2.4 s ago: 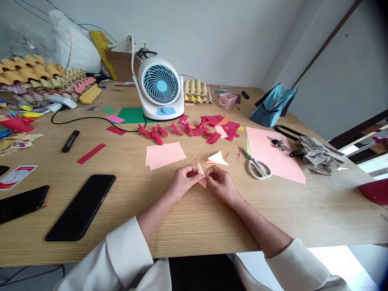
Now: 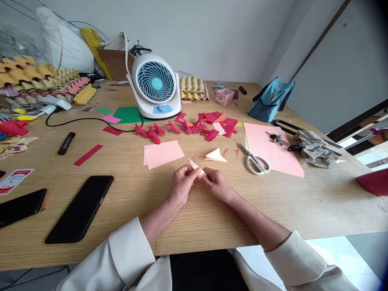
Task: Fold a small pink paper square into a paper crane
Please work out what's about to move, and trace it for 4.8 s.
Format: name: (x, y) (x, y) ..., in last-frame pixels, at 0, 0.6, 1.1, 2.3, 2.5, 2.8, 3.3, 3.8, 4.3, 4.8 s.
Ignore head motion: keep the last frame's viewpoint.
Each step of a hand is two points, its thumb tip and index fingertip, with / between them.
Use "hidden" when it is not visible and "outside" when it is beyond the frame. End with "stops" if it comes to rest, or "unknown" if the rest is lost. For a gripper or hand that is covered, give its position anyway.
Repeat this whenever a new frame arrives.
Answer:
small folded pink paper (crane in progress): (197, 169) (198, 170) (197, 169) (201, 174) (201, 174) (202, 174) (202, 175) (201, 177) (203, 179) (201, 176)
left hand: (202, 168)/(196, 177) (201, 167)/(195, 176) (200, 165)/(193, 173) (202, 175)/(199, 179) (200, 175)/(198, 179) (201, 176)/(199, 180) (203, 175)/(200, 179) (204, 177)/(197, 181) (203, 178)/(199, 183) (199, 175)/(198, 175)
right hand: (197, 176)/(205, 182) (199, 178)/(208, 182) (199, 174)/(204, 180) (203, 174)/(209, 179) (201, 177)/(207, 180) (201, 176)/(208, 181) (203, 174)/(208, 182) (201, 176)/(205, 177) (205, 174)/(207, 180) (205, 176)/(208, 175)

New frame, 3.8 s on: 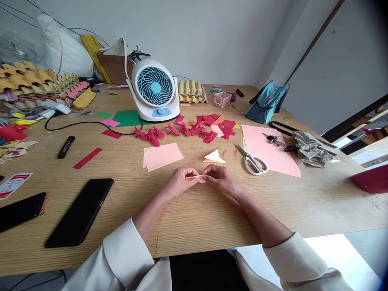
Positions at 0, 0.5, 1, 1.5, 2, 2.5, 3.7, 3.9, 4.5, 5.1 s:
small folded pink paper (crane in progress): (200, 178) (202, 180) (200, 177) (204, 186) (206, 191) (209, 190) (211, 188) stops
left hand: (203, 178)/(196, 183) (202, 180)/(198, 184) (199, 177)/(197, 177) (200, 184)/(201, 184) (200, 190)/(203, 192) (206, 194)/(208, 195) (208, 189)/(207, 193) stops
right hand: (200, 177)/(204, 178) (204, 175)/(206, 181) (204, 177)/(208, 176) (210, 188)/(207, 187) (211, 196)/(211, 197) (215, 193)/(214, 197) (216, 190)/(216, 195) (215, 189)/(216, 194) (217, 190)/(218, 194) (223, 188)/(220, 192)

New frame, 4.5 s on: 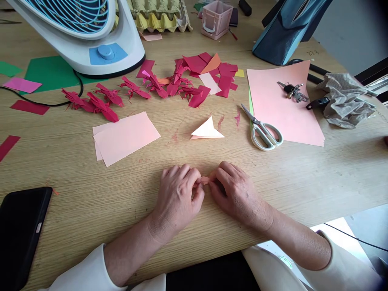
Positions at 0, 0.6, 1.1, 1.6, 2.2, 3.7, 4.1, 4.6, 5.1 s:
small folded pink paper (crane in progress): (205, 180) (207, 180) (206, 180) (206, 180) (205, 180) (187, 178) (177, 166) (180, 167) (181, 174)
left hand: (198, 184)/(197, 188) (197, 183)/(199, 186) (196, 184)/(199, 186) (196, 184)/(199, 186) (195, 186)/(201, 183) (187, 181)/(185, 173) (181, 172)/(180, 179) (182, 172)/(179, 179) (183, 174)/(175, 182)
right hand: (212, 181)/(214, 187) (221, 180)/(216, 184) (220, 196)/(206, 186) (221, 193)/(207, 184) (217, 195)/(201, 186) (193, 185)/(200, 189) (178, 180)/(188, 180) (177, 178)/(188, 182) (183, 176)/(185, 176)

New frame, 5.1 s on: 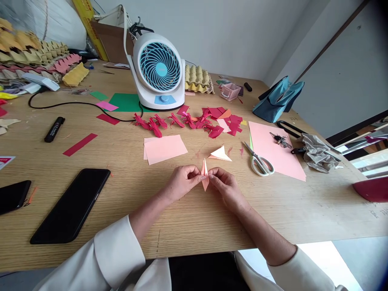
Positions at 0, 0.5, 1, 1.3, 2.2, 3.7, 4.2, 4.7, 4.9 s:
small folded pink paper (crane in progress): (205, 175) (207, 175) (206, 176) (207, 173) (202, 175) (206, 190) stops
left hand: (206, 175)/(198, 182) (208, 177)/(203, 181) (208, 175)/(201, 183) (210, 175)/(203, 180) (203, 173)/(204, 177) (201, 191)/(201, 196) stops
right hand: (208, 175)/(207, 178) (208, 174)/(209, 179) (206, 175)/(209, 179) (207, 174)/(209, 179) (213, 181)/(211, 179) (210, 191)/(210, 195) (210, 191)/(211, 195) stops

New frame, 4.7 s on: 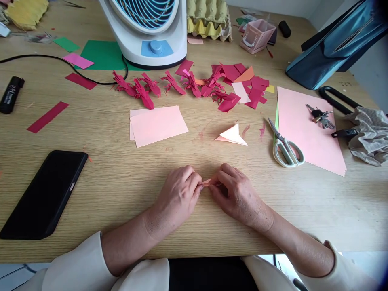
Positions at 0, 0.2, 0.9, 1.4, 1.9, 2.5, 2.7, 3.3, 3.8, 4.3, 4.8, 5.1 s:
small folded pink paper (crane in progress): (206, 183) (206, 182) (205, 183) (208, 182) (211, 181) (212, 182) (214, 184) (214, 183) (213, 180) stops
left hand: (201, 183)/(198, 190) (200, 183)/(198, 190) (194, 184)/(196, 188) (194, 199)/(212, 187) (191, 199)/(213, 186) (208, 187)/(211, 187) (210, 185)/(210, 187) (211, 182)/(211, 186) (205, 178)/(211, 182) (205, 178)/(211, 181) (204, 179)/(211, 182) (202, 179)/(211, 180)
right hand: (213, 185)/(214, 189) (214, 184)/(217, 190) (215, 183)/(215, 188) (216, 183)/(215, 187) (221, 183)/(213, 188) (221, 184)/(217, 188) (223, 185)/(217, 188) (222, 184)/(219, 188) (223, 185)/(218, 188) (222, 184)/(217, 187) (223, 188)/(210, 187) (222, 193)/(210, 188)

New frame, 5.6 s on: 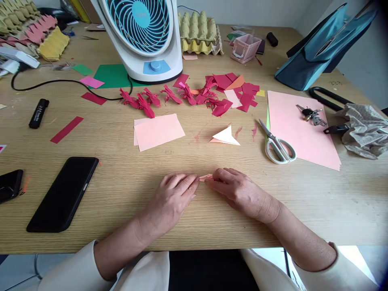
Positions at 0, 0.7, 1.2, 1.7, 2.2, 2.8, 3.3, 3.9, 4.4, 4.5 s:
small folded pink paper (crane in progress): (205, 178) (204, 178) (202, 178) (202, 178) (202, 178) (208, 175) (194, 153) (194, 160) (192, 157) (192, 157)
left hand: (191, 192)/(203, 182) (197, 200)/(200, 180) (198, 203)/(198, 179) (200, 202)/(199, 178) (195, 192)/(198, 179) (209, 182)/(204, 180) (201, 158)/(193, 160) (200, 159)/(192, 164) stops
right hand: (215, 188)/(205, 184) (212, 188)/(204, 182) (209, 193)/(202, 179) (207, 198)/(202, 181) (210, 191)/(205, 178) (214, 175)/(214, 172) (197, 161)/(201, 162) (194, 161)/(201, 166) (189, 165)/(194, 171) (189, 165)/(194, 172)

